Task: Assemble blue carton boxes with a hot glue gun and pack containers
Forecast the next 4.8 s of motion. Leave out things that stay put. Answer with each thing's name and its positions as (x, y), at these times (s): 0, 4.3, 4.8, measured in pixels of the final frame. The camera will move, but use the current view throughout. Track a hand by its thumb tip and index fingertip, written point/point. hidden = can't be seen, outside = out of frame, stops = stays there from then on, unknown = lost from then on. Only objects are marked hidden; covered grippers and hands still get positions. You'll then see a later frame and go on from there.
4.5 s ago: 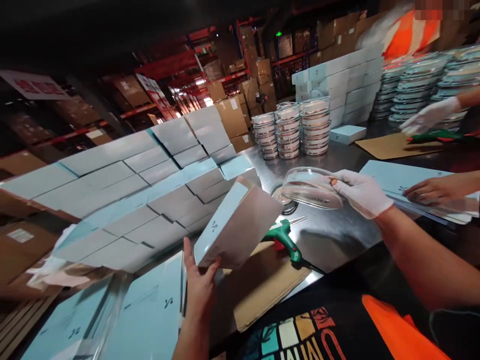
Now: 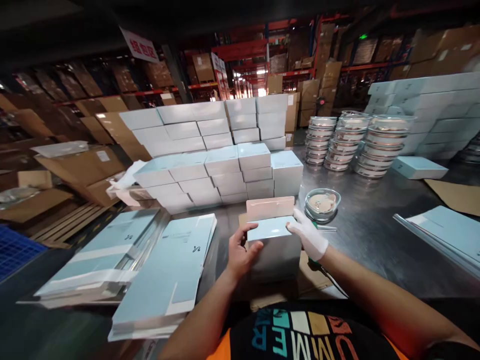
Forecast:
green hot glue gun: (313, 262) (316, 225) (319, 217)
light blue carton box: (273, 245) (287, 154) (287, 154)
light blue carton box: (169, 268) (265, 261) (273, 247)
left hand: (261, 242)/(256, 227) (238, 235)/(233, 222) (267, 238)/(256, 221)
right hand: (282, 221)/(276, 209) (320, 244)/(317, 233) unknown

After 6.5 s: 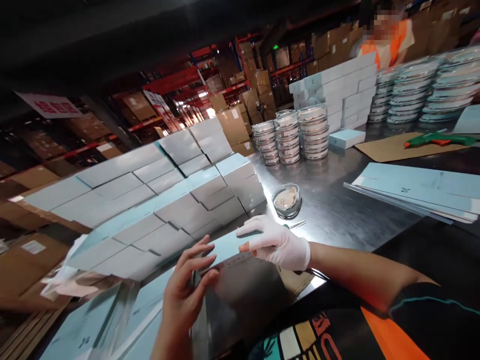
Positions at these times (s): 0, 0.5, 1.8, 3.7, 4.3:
light blue carton box: (241, 285) (182, 230) (239, 279) (236, 264) (238, 271)
oval glass container: (287, 201) (287, 199) (230, 262) hidden hidden
left hand: (216, 268)/(217, 260) (169, 267)/(96, 268) (230, 286)/(221, 271) (227, 272)/(218, 260) (213, 273)/(213, 259)
right hand: (248, 256)/(237, 261) (274, 205)/(279, 204) (242, 268)/(235, 246) unknown

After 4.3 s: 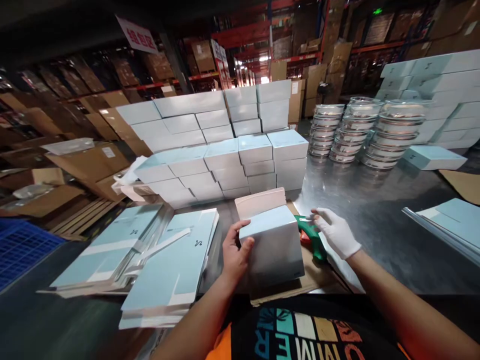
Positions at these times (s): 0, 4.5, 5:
light blue carton box: (271, 245) (159, 153) (159, 153)
left hand: (252, 236)/(248, 224) (282, 262)/(288, 248) (284, 262)/(289, 250)
right hand: (310, 214)/(308, 215) (334, 144)/(336, 139) (353, 143)/(359, 140)

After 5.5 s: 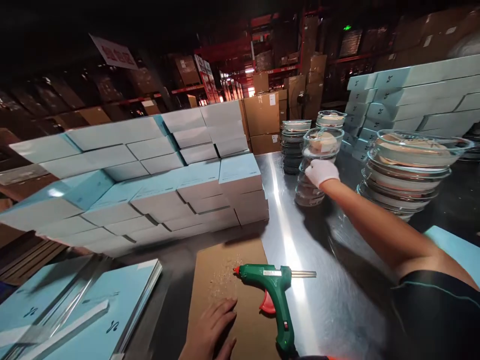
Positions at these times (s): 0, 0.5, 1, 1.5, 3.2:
light blue carton box: (105, 312) (105, 312) (105, 312) (105, 312) outside
stack of oval glass containers: (319, 166) (304, 222) stops
stack of oval glass containers: (405, 175) (405, 175) (405, 175) (380, 196) hidden
right hand: (301, 172)/(305, 169) (333, 197)/(320, 174) (358, 167)/(361, 152) (377, 167)/(389, 153) (290, 306)/(283, 280)

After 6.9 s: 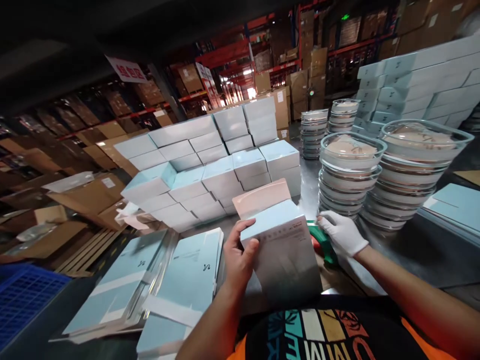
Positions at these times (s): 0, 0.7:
light blue carton box: (279, 250) (291, 255)
left hand: (260, 239)/(256, 224) (275, 247)/(265, 225)
right hand: (313, 215)/(315, 219) (310, 244)/(301, 229)

